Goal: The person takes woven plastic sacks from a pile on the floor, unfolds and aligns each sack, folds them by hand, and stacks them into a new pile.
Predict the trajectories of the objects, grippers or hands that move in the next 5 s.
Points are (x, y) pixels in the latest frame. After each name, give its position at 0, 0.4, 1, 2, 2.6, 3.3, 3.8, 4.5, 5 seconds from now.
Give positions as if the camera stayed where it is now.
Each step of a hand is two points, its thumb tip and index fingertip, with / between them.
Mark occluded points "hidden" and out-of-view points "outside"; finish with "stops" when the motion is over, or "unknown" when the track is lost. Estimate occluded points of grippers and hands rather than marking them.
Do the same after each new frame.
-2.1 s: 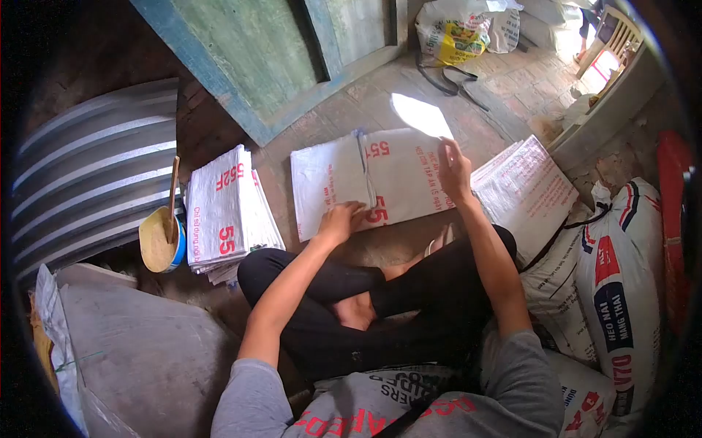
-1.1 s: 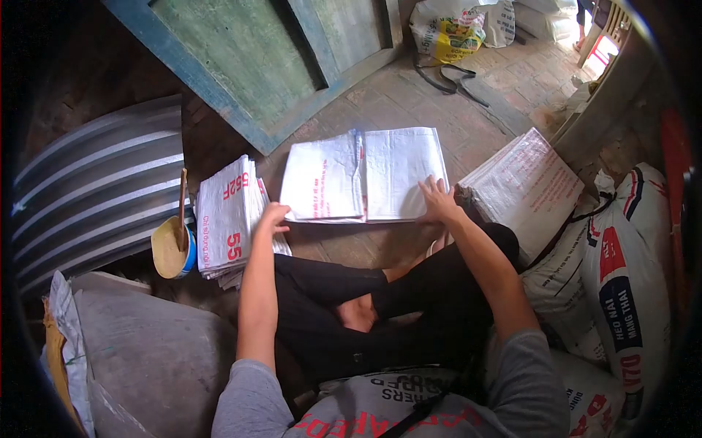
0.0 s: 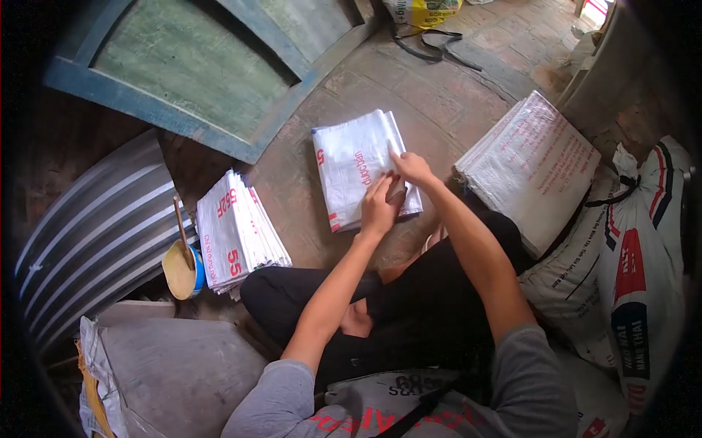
white woven sack with red print: (360, 169) (365, 168) (366, 169) (367, 170) (379, 155) (540, 166) stops
white woven sack with red print: (225, 232) (225, 232) (225, 232) (225, 232) (225, 232) (225, 232) (225, 232) (210, 224) (259, 142)
left hand: (399, 194)/(396, 174) (411, 213)/(410, 198) (349, 174)/(329, 155) (350, 203)/(326, 184) (345, 200)/(348, 189) (485, 173)/(480, 155) (302, 208)/(295, 200) (218, 227)/(217, 225) (180, 121)/(189, 112)
right hand: (390, 152)/(398, 163) (409, 182)/(411, 175) (397, 178)/(402, 152) (406, 193)/(419, 171) (420, 160)/(422, 162) (556, 226)/(577, 216) (401, 157)/(390, 136) (353, 206)/(349, 200) (350, 191)/(342, 229)

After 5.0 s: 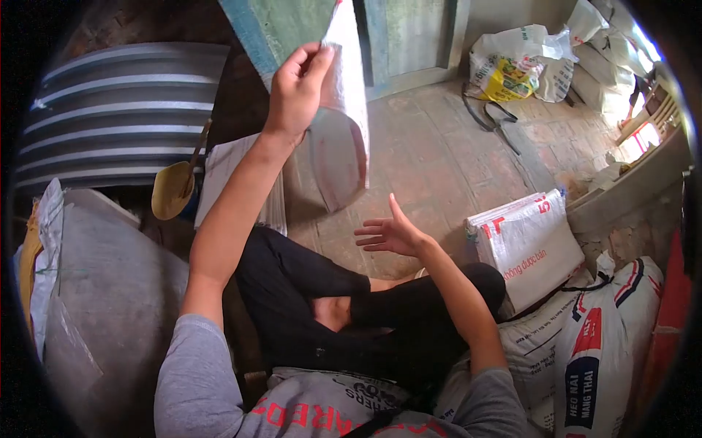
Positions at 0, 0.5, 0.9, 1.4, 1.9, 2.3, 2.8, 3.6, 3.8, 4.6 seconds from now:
white woven sack with red print: (341, 115) (394, 130) (392, 173) (389, 168) (379, 180) (361, 189) (337, 191) (375, 187) (374, 190) (383, 187)
left hand: (328, 52)/(335, 51) (281, 142)/(276, 131) (424, 190)/(415, 174) (393, 172)/(393, 179) (199, 135)/(201, 138) (185, 162)/(189, 165) (236, 166)/(244, 174) (318, 229)/(315, 214) (306, 220)/(298, 211) (318, 195)/(305, 186)
right hand: (390, 196)/(361, 226) (473, 182)/(490, 189) (414, 196)/(423, 176) (396, 207)/(402, 180) (530, 165)/(542, 159) (523, 180)/(535, 173) (413, 199)/(409, 184) (400, 240)/(415, 199) (403, 242)/(412, 201) (404, 227)/(414, 199)

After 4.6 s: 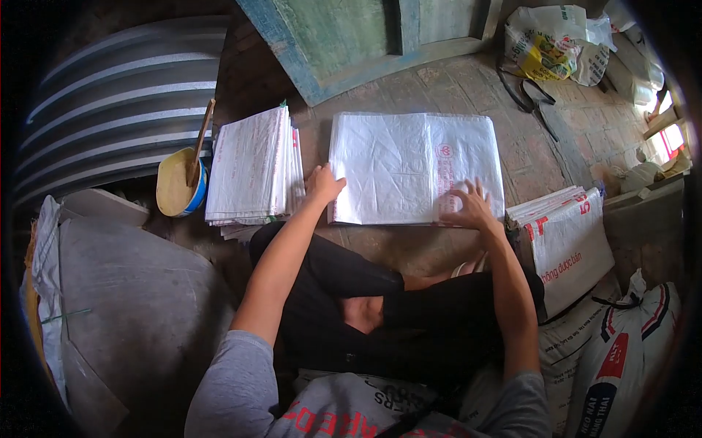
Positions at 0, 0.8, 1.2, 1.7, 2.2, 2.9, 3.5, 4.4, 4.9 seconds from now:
white woven sack with red print: (415, 169) (397, 170) (393, 168) (407, 163) (412, 168) (461, 169) (450, 175) (491, 167) (577, 246)
left hand: (344, 180)/(327, 168) (332, 146)/(329, 150) (316, 160)/(304, 153) (334, 177)/(329, 161) (323, 173)/(322, 173) (499, 192)/(487, 179) (404, 211)/(394, 206) (422, 221)/(428, 218) (425, 224)/(427, 219)
right hand: (442, 220)/(453, 188) (396, 147)/(387, 138) (382, 194)/(387, 187) (391, 213)/(405, 197) (389, 227)/(398, 221) (412, 221)/(407, 229) (460, 227)/(457, 232) (524, 188)/(517, 186) (576, 266)/(571, 256)

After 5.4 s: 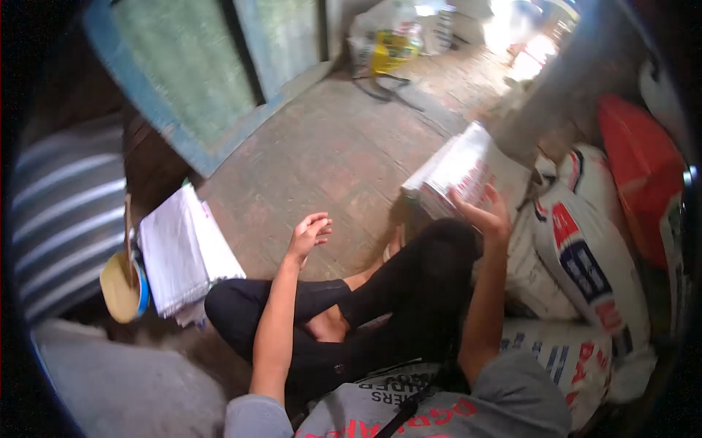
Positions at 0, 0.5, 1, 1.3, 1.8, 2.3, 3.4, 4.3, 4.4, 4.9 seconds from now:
white woven sack with red print and green thread: (173, 250) (170, 252) (175, 214) (250, 169) (307, 184) (306, 189) (255, 190) (232, 210) stops
left hand: (326, 219)/(328, 216) (204, 253)/(190, 254) (199, 217)/(192, 213) (226, 171)/(225, 163) (304, 228)/(292, 213) (278, 210)/(276, 202) (189, 198)/(196, 197) (161, 234)/(167, 228) stops
right hand: (484, 183)/(464, 188) (375, 175)/(369, 177) (338, 195)/(330, 198) (330, 201)/(321, 207) (336, 196)/(350, 177) (328, 218)/(329, 199) (330, 238)/(339, 200) (317, 233)/(324, 206) (306, 243)/(315, 215) (309, 242)/(301, 225)

